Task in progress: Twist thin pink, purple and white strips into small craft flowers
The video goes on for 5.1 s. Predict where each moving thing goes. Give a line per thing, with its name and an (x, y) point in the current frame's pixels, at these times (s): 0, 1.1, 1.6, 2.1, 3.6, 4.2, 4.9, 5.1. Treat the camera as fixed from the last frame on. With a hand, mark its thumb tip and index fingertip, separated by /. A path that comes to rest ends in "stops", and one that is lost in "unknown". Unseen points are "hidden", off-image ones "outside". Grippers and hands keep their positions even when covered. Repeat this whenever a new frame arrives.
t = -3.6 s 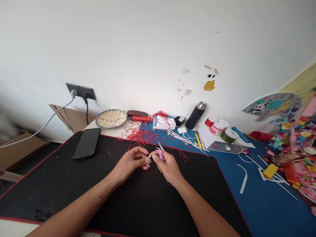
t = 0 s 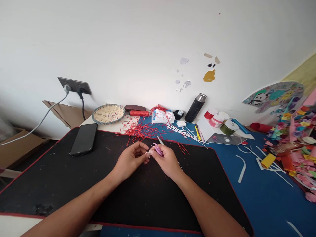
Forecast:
pink curved tweezers: (158, 149) (152, 146) (158, 147) (156, 148) (157, 147) stops
small white craft flower: (149, 153) (144, 146) (147, 150) (148, 157) (150, 156) (150, 157) (151, 156) (150, 153)
left hand: (152, 154)/(149, 150) (148, 148)/(147, 142) (150, 151)/(150, 144) (149, 157)/(153, 149) (152, 155)/(153, 146) (153, 156)/(152, 146) (154, 157)/(153, 153) (152, 155)/(152, 148)
right hand: (151, 150)/(150, 152) (152, 149)/(146, 146) (152, 149)/(149, 147) (150, 152)/(149, 154) (151, 150)/(149, 152) (151, 150)/(150, 153) (152, 150)/(151, 152) (154, 148)/(151, 149)

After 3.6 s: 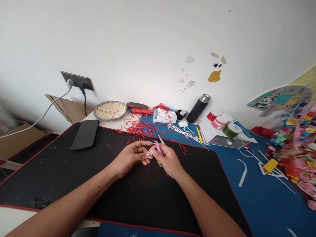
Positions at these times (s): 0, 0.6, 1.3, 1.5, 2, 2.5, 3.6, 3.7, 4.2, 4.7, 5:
pink curved tweezers: (159, 147) (159, 147) (160, 146) (160, 145) (161, 145) (159, 148) (157, 152) (157, 152) (156, 154) stops
small white craft flower: (151, 155) (151, 156) (152, 155) (151, 152) (149, 149) (150, 153) (150, 155) stops
left hand: (153, 154)/(154, 145) (154, 155)/(153, 145) (154, 156)/(153, 152) (153, 154)/(153, 147) (152, 150)/(151, 146) (153, 154)/(154, 147) (154, 156)/(152, 151) stops
right hand: (152, 149)/(150, 151) (152, 150)/(151, 152) (153, 149)/(152, 151) (155, 147)/(152, 148) (156, 147)/(154, 148) (154, 149)/(153, 151) (154, 153)/(152, 153) (154, 153)/(152, 153) (153, 154)/(153, 154) stops

